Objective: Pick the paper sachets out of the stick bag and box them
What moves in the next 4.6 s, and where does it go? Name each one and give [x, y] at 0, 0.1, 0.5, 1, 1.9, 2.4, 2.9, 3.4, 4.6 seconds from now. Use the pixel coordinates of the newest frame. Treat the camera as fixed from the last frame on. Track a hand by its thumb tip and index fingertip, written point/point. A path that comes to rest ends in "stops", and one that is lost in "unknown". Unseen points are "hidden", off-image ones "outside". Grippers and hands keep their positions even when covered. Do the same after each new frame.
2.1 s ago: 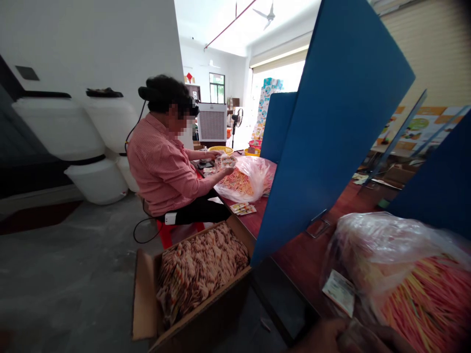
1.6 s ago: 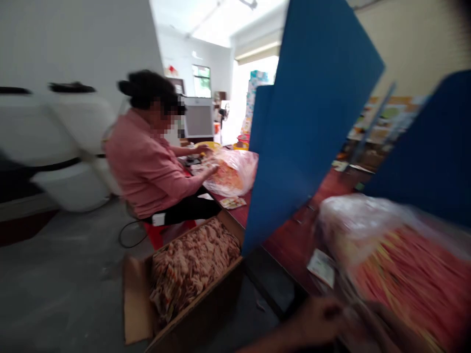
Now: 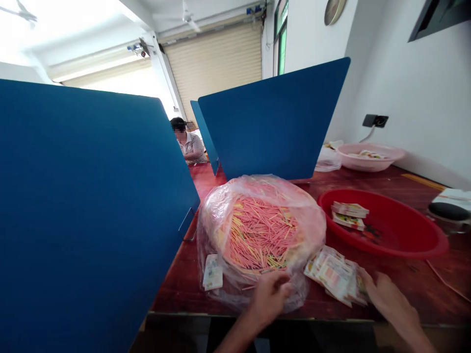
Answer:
bundle of paper sachets: [336, 275] [337, 278] [342, 273] [342, 274] [344, 277] [347, 285] [347, 278] [341, 281] [339, 285]
left hand: [289, 286]/[291, 284] [322, 286]/[318, 273] [331, 265]/[319, 256] [333, 267]/[320, 262] [339, 264]/[324, 267] [359, 291]/[344, 275] unknown

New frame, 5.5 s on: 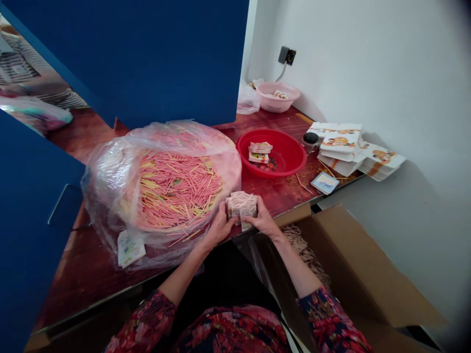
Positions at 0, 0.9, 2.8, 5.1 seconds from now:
bundle of paper sachets: [242, 208] [243, 211] [295, 227] hidden
left hand: [238, 218]/[233, 202] [248, 237]/[234, 203] [289, 243]/[285, 219] [306, 260]/[308, 258]
right hand: [242, 219]/[248, 199] [234, 221]/[242, 201] [297, 252]/[298, 206] [300, 309]/[297, 299]

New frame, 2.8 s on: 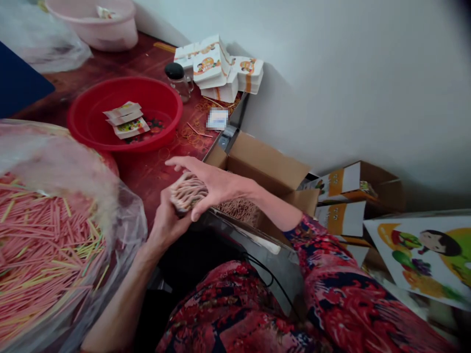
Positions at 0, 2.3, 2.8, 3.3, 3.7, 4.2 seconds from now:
left hand: [199, 207]/[183, 188] [226, 205]/[227, 202] [70, 299]/[73, 290] outside outside outside
right hand: [189, 221]/[167, 172] [254, 228]/[251, 222] unknown

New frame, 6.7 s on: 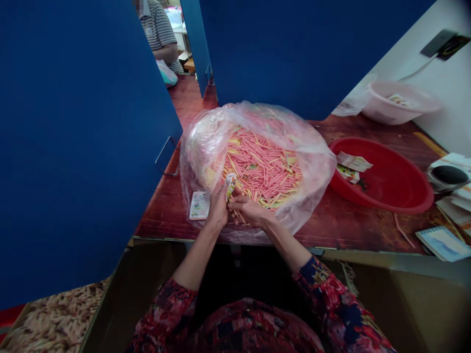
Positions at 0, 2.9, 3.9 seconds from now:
small printed sachet: [230, 185] [191, 215] [205, 208]
pinch of colored sticks: [232, 198] [217, 209] [214, 209]
left hand: [230, 180]/[233, 184] [179, 212]/[187, 209] [204, 204]/[211, 201]
right hand: [224, 205]/[231, 209] [220, 202]/[222, 207] [207, 218]/[217, 215]

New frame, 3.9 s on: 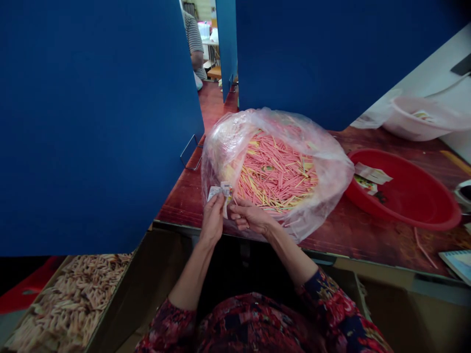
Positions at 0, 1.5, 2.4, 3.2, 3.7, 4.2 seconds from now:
small printed sachet: [225, 199] [237, 218] [238, 215] [259, 218] [337, 245] [345, 241]
blue divider panel: [327, 59] [327, 59] [327, 59] [327, 59] [327, 59] [294, 149]
left hand: [225, 194]/[230, 194] [234, 216]/[235, 213] [235, 210]/[238, 206] [246, 213]/[247, 215] [221, 192]/[215, 188] [230, 184]/[220, 174]
right hand: [227, 207]/[235, 207] [256, 183]/[255, 189] [240, 201]/[237, 202] [262, 205]/[261, 210] [336, 237]/[335, 251] [360, 227]/[357, 223]

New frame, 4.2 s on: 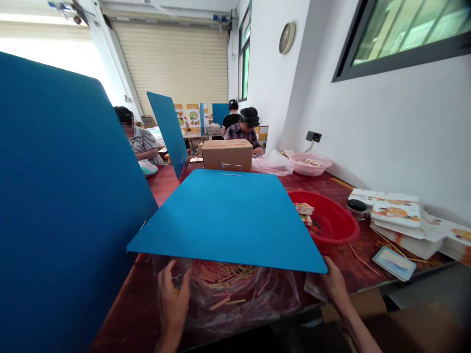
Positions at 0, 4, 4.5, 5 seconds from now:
blue divider panel: [232, 218] hidden [224, 138] [229, 131]

